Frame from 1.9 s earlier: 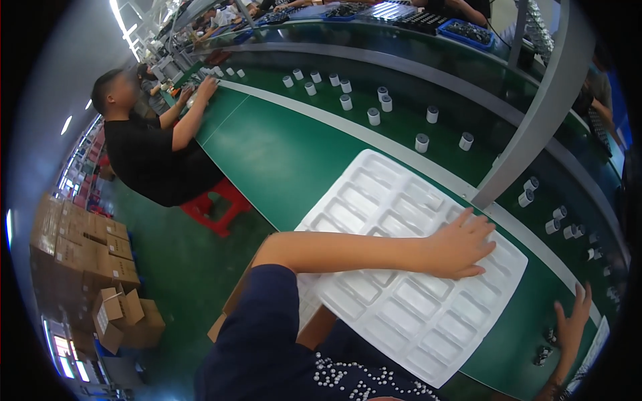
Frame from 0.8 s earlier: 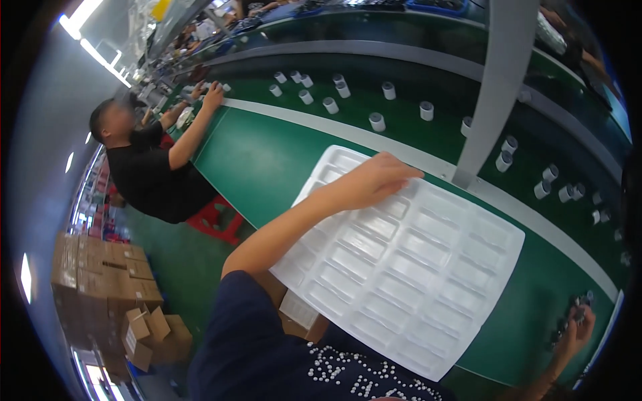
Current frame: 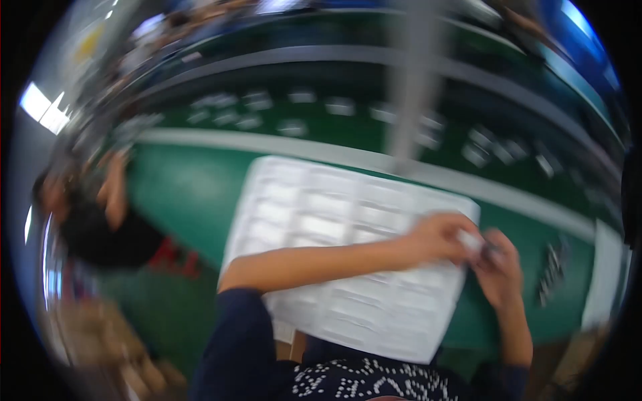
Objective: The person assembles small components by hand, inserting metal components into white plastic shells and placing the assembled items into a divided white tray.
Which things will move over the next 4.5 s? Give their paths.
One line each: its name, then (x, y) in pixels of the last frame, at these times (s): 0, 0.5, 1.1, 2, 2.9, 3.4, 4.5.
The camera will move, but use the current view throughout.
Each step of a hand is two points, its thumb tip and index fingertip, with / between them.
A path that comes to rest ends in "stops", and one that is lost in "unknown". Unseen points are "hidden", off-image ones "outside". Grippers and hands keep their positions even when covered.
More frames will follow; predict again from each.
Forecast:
empty white divided tray: (346, 259) (346, 259) (346, 259) (346, 259) (346, 259) (343, 241) hidden
white plastic shell: (468, 243) (491, 215) (484, 216) (493, 222) (497, 250) (550, 169) hidden
grey metal component: (491, 252) (514, 226) (512, 218) (507, 227) (498, 256) (553, 164) hidden
left hand: (464, 257)/(474, 240) (491, 215)/(496, 201) (484, 209)/(489, 201) (495, 213)/(497, 214) (505, 264)/(503, 251) (355, 369)/(392, 345) unknown
right hand: (495, 256)/(487, 232) (512, 236)/(510, 217) (522, 219)/(510, 201) (506, 238)/(516, 223) (504, 270)/(513, 257) (548, 176)/(558, 155) unknown

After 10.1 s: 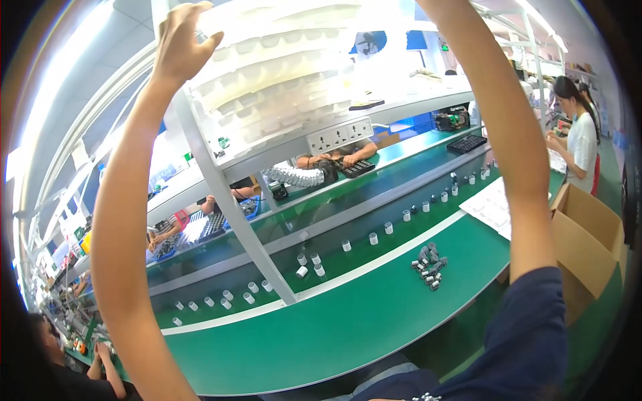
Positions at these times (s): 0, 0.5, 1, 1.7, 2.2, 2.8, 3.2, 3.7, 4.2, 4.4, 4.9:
clear plastic bag: hidden (396, 344) outside (265, 323) (259, 331) (259, 331) (259, 331) (259, 331) (259, 331) (259, 331) hidden
left hand: (217, 27)/(212, 7) (328, 373)/(330, 361) outside (258, 326)/(262, 325) outside outside outside outside outside outside outside

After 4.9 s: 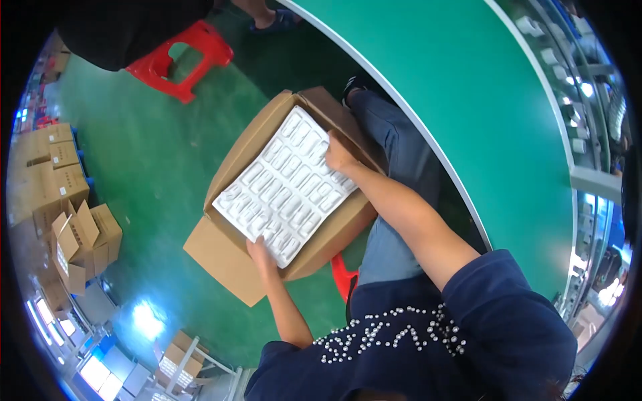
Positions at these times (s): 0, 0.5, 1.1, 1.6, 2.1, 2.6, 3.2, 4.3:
white tray filled with shells: (286, 186) (257, 239) (456, 275) (542, 241) stops
left hand: (262, 237)/(255, 227) (201, 323)/(192, 304) outside (567, 248)/(566, 229) (595, 242)/(603, 232) (591, 216)/(595, 209) (611, 238)/(608, 230) (599, 255)/(608, 230)
right hand: (331, 148)/(331, 137) (352, 207)/(355, 186) (569, 303)/(581, 275) (566, 303)/(570, 301) (603, 244)/(612, 238) (609, 225)/(611, 220) (607, 266)/(610, 253) (594, 261)/(605, 255)

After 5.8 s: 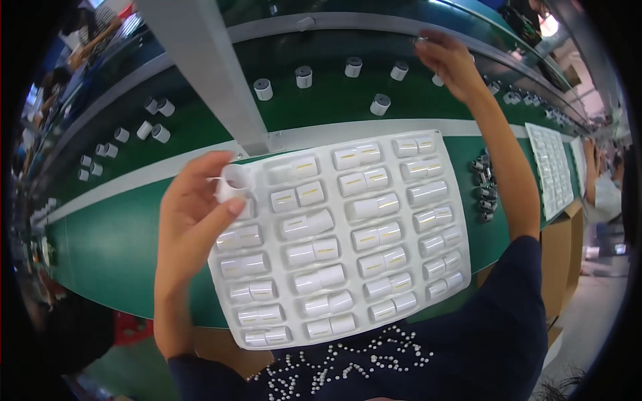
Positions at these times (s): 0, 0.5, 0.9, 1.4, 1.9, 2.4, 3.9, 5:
white plastic shell: (234, 186) (309, 191) (308, 186) (256, 156) (288, 167) (311, 174) (354, 99) (354, 99)
grey metal component: (421, 42) (344, 174) (332, 180) (270, 150) hidden hidden (355, 92) (355, 92)
white plastic shell: hidden hidden hidden hidden hidden hidden (263, 187) (319, 186)
grey metal component: hidden hidden hidden hidden hidden hidden (427, 45) (328, 206)
left hand: (234, 202)/(228, 162) (295, 195)/(306, 177) (304, 202)/(283, 173) (288, 175)/(278, 134) (288, 172)/(287, 142) (338, 205)/(319, 160) (262, 184)/(264, 150) (339, 206)/(330, 162)
right hand: (419, 44)/(413, 35) (362, 209)/(351, 163) (346, 214)/(338, 176) (350, 178)/(348, 122) (348, 194)/(331, 168) (342, 215)/(330, 203) (417, 42)/(398, 44) (345, 212)/(337, 181)

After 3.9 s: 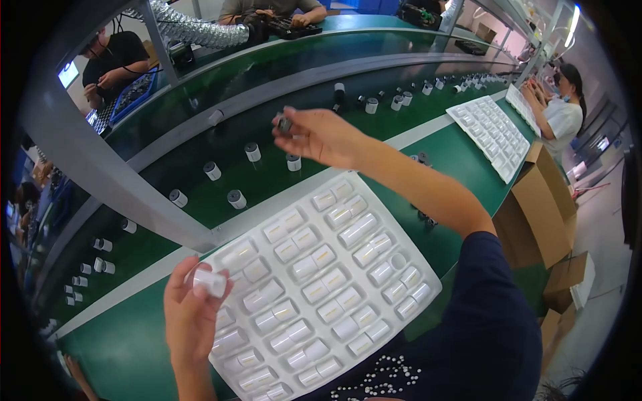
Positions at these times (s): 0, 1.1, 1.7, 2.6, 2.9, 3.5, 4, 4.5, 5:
white plastic shell: (210, 283) (234, 278) (289, 173) (233, 210) stops
grey metal component: (284, 124) (242, 291) (289, 165) (230, 203) stops
white plastic shell: hidden hidden hidden (223, 269) (231, 264) (219, 268) (307, 166) (311, 172) (311, 172)
grey metal component: hidden hidden hidden (306, 122) (265, 236) (257, 262) (321, 151) (319, 157) (319, 157)
white plastic shell: hidden hidden hidden (182, 317) (182, 317) (182, 317) (183, 312) (185, 306) (226, 283)
left hand: (198, 285)/(196, 259) (254, 287)/(242, 256) (202, 309)/(191, 292) (195, 267)/(209, 254) (205, 264)/(221, 251) (225, 282)/(220, 257) (203, 314)/(186, 289) (194, 312)/(187, 297) (224, 282)/(232, 266)
right hand: (290, 114)/(278, 122) (263, 290)/(237, 274) (302, 171)/(293, 149) (292, 131)/(278, 133) (247, 259)/(231, 212) (242, 283)/(218, 269) (309, 169)/(301, 143) (339, 108)/(330, 91) (318, 110)/(313, 96)

